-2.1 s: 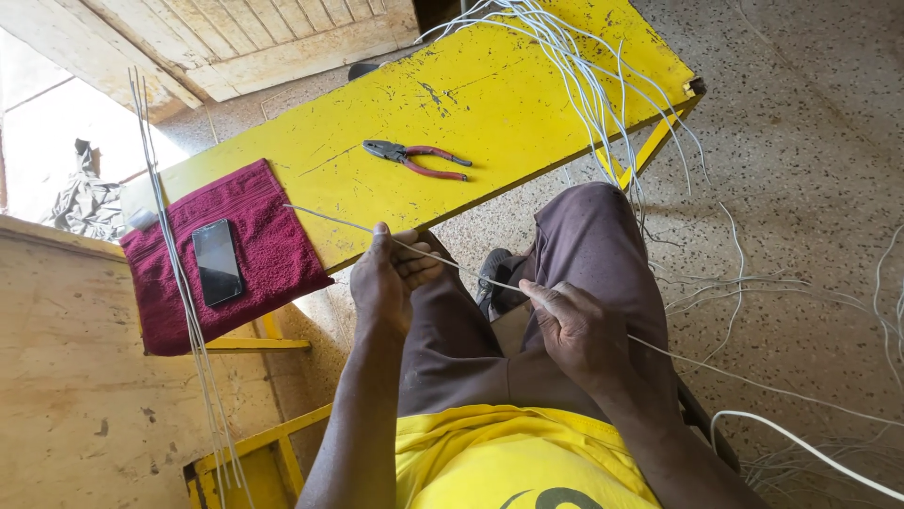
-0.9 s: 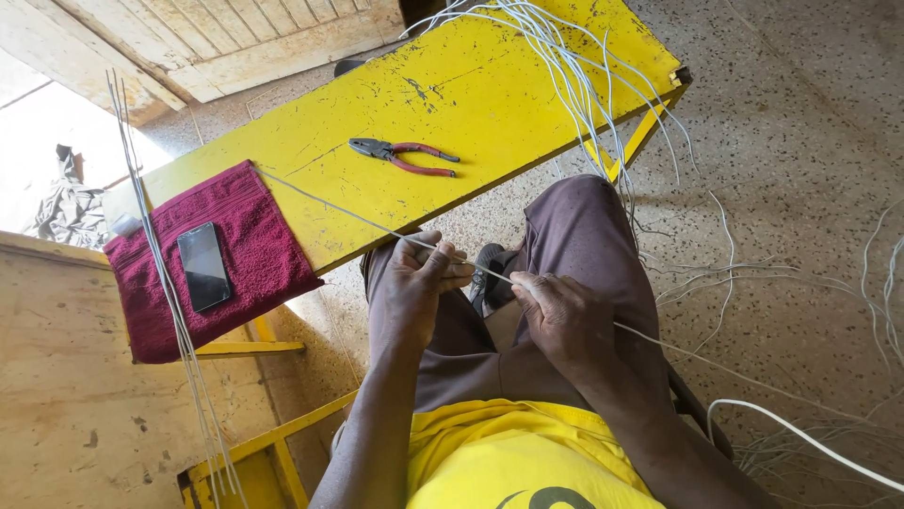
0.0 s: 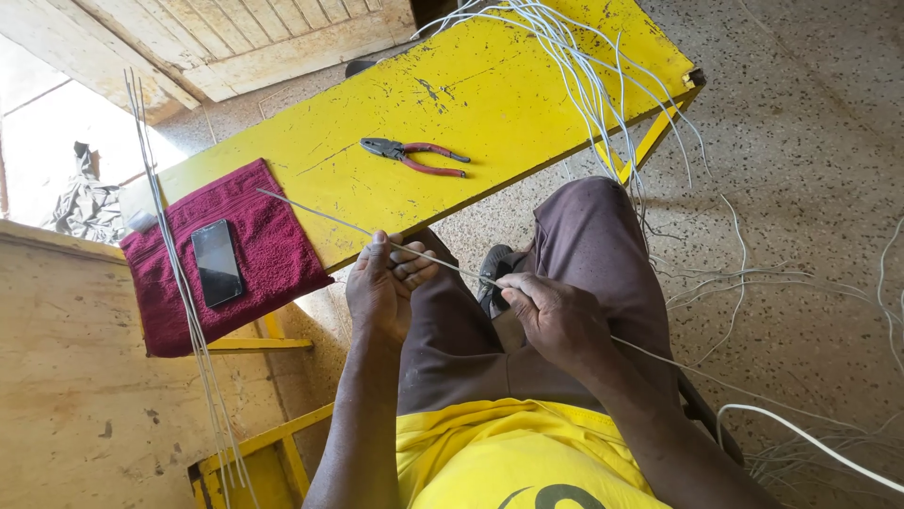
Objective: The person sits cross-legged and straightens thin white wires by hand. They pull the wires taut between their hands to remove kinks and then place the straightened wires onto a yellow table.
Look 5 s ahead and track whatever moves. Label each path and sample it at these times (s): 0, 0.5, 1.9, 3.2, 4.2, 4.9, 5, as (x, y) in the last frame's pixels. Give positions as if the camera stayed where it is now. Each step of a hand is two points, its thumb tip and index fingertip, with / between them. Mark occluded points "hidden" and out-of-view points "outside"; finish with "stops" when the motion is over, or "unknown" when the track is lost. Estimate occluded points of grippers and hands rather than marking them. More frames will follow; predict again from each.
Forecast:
long thin white wire: (483, 279) (488, 279) (434, 271) (431, 284) (438, 288) (443, 282) (446, 282)
left hand: (378, 238)/(401, 239) (369, 233)/(405, 239) (307, 188)/(342, 220) (288, 189)/(320, 202) (291, 175)/(335, 199) (379, 210)/(383, 206) (392, 218)/(390, 212)
right hand: (505, 286)/(494, 280) (510, 294)/(507, 280) (505, 317)/(487, 290) (497, 345)/(478, 306) (495, 346)/(477, 311) (515, 346)/(496, 314) (515, 343)/(496, 312)

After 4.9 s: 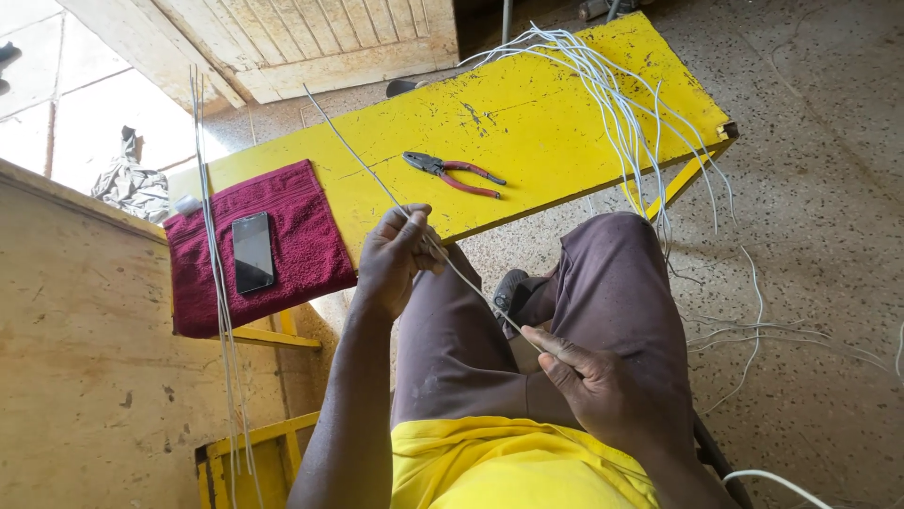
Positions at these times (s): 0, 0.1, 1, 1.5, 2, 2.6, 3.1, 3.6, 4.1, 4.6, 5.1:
long thin white wire: (477, 293) (480, 293) (481, 300) (484, 284) (480, 284) (484, 278) (481, 272) (485, 282) (464, 286) (440, 300) (446, 291)
left hand: (423, 218)/(427, 215) (434, 227)/(433, 221) (437, 230)/(436, 239) (385, 187)/(418, 226) (381, 176)/(410, 219) (388, 172)/(418, 203) (396, 186)/(445, 205) (415, 204)/(448, 230) (333, 172)/(377, 170) (278, 143)/(312, 166) (253, 154)/(304, 181)
right hand: (542, 362)/(525, 329) (543, 359)/(526, 327) (543, 365)/(524, 339) (540, 350)/(520, 324) (531, 348)/(514, 316) (520, 344)/(505, 305) (532, 344)/(517, 309) (540, 359)/(526, 323) (561, 390)/(541, 358) (555, 415)/(532, 385) (549, 409)/(531, 378)

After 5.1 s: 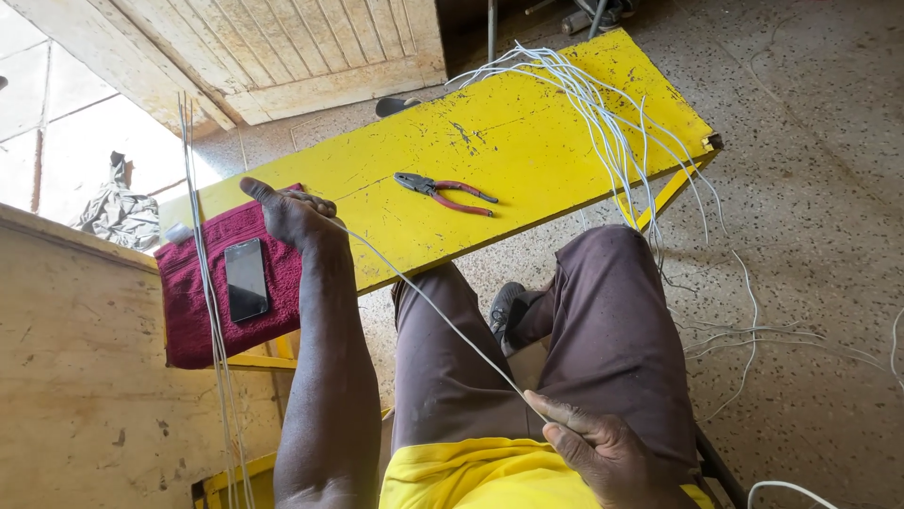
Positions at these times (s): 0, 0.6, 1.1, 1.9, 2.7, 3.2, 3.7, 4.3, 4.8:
long thin white wire: (441, 314) (455, 305) (477, 305) (511, 331) (509, 334) (492, 319) (491, 317) (510, 320) (521, 302)
left hand: (242, 184)/(295, 208) (331, 187)/(370, 200) (388, 219)/(420, 229) (439, 249)/(473, 279) (440, 249)/(469, 279) (370, 205)/(408, 230) (393, 208)/(420, 241) (423, 210)/(461, 232) (445, 208)/(468, 247)
right hand: (549, 431)/(530, 398) (558, 418)/(539, 386) (552, 397)/(530, 365) (565, 394)/(540, 360) (571, 392)/(540, 367) (552, 385)/(527, 359) (544, 378)/(524, 344) (542, 370)/(526, 338) (545, 349)/(529, 309)

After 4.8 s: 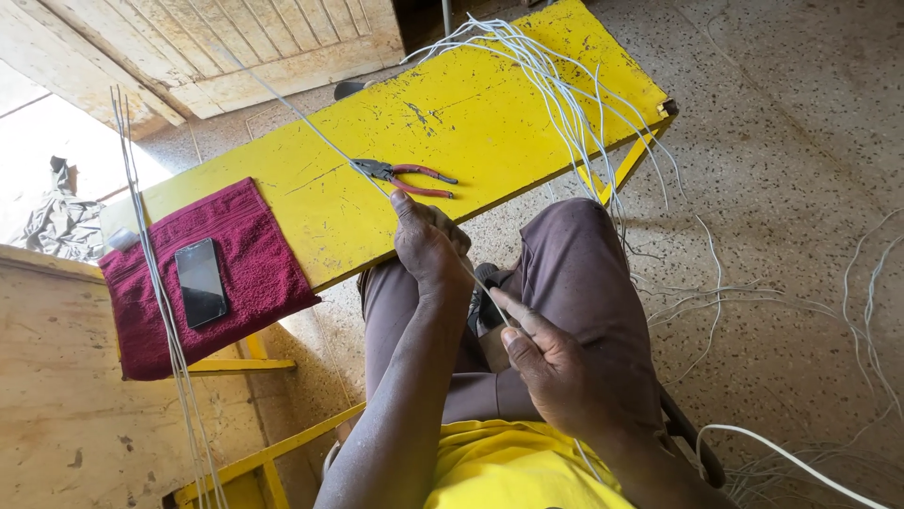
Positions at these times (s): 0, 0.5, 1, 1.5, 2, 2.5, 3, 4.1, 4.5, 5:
long thin white wire: (480, 284) (476, 295) (465, 301) (455, 295) (450, 304) (444, 298) (442, 303) (458, 300) (450, 305) (445, 303)
left hand: (396, 193)/(423, 232) (410, 185)/(428, 232) (414, 191)/(427, 236) (342, 196)/(364, 223) (359, 195)/(371, 223) (374, 191)/(381, 222) (375, 195)/(380, 225) (379, 195)/(398, 234) (389, 196)/(403, 231) (340, 188)/(364, 224)
right hand: (506, 330)/(490, 291) (501, 339)/(481, 297) (498, 346)/(474, 310) (534, 372)/(503, 340) (498, 371)/(481, 314) (490, 365)/(465, 316) (490, 368)/(465, 324) (519, 369)/(487, 329) (512, 375)/(478, 341) (521, 341)/(478, 347)

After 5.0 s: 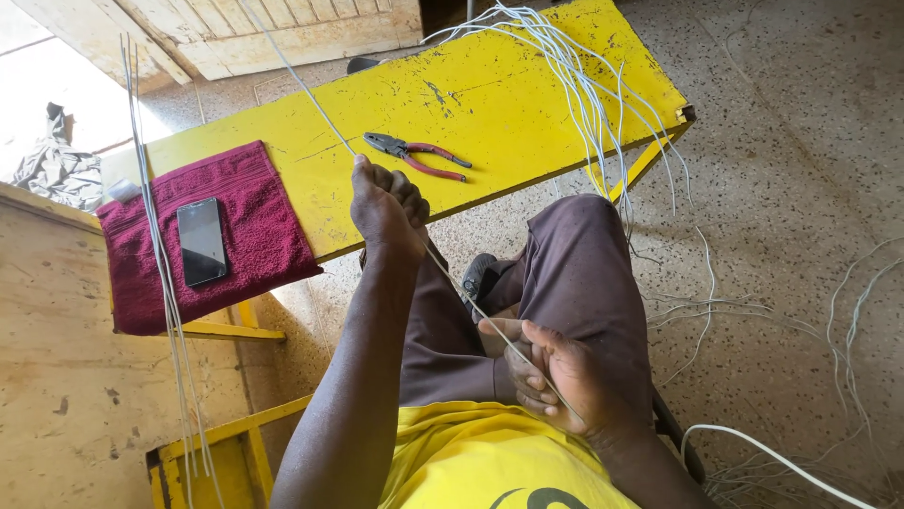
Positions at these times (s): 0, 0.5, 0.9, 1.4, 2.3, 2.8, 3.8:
long thin white wire: (455, 281) (450, 283) (445, 281) (440, 279) (459, 267) (442, 273) (467, 261)
left hand: (360, 156)/(381, 194) (353, 169)/(366, 196) (350, 151)/(373, 176) (355, 155)/(391, 171) (392, 163)/(419, 203) (395, 169)/(413, 215) (450, 202)/(463, 211)
right hand: (526, 326)/(482, 329) (520, 335)/(475, 333) (507, 354)/(480, 325) (496, 361)/(474, 322) (494, 343)/(476, 298) (489, 347)/(464, 310) (494, 331)/(483, 280)

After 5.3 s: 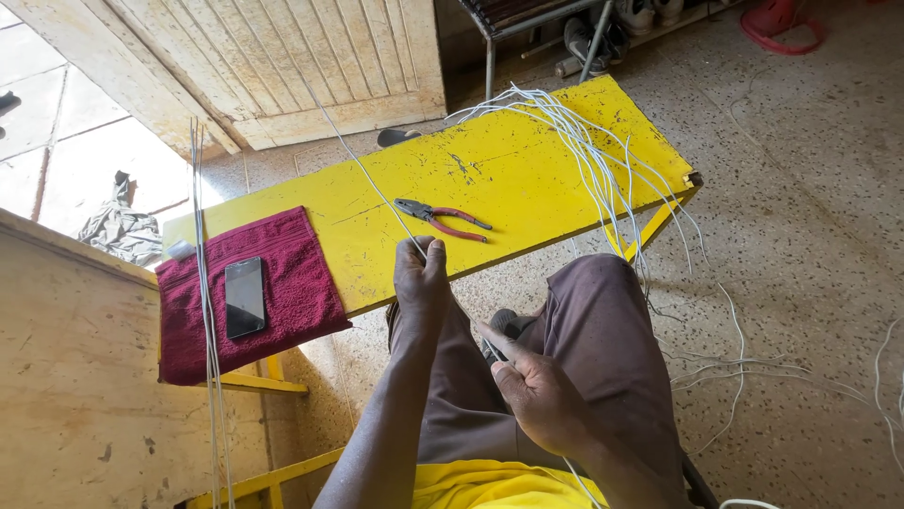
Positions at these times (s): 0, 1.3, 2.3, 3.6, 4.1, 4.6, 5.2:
long thin white wire: (460, 307) (427, 317) (404, 320) (414, 320) (424, 317) (412, 322) (448, 300)
left hand: (436, 244)/(435, 249) (367, 232)/(354, 221) (312, 213)/(299, 200) (296, 212)/(305, 203) (322, 212)/(342, 220) (300, 219)/(321, 220) (370, 206)/(395, 216)
right hand: (498, 368)/(475, 325) (516, 427)/(495, 384) (544, 460)/(518, 416) (558, 454)/(534, 418) (557, 448)/(528, 413) (538, 450)/(513, 411) (481, 365)/(462, 305)

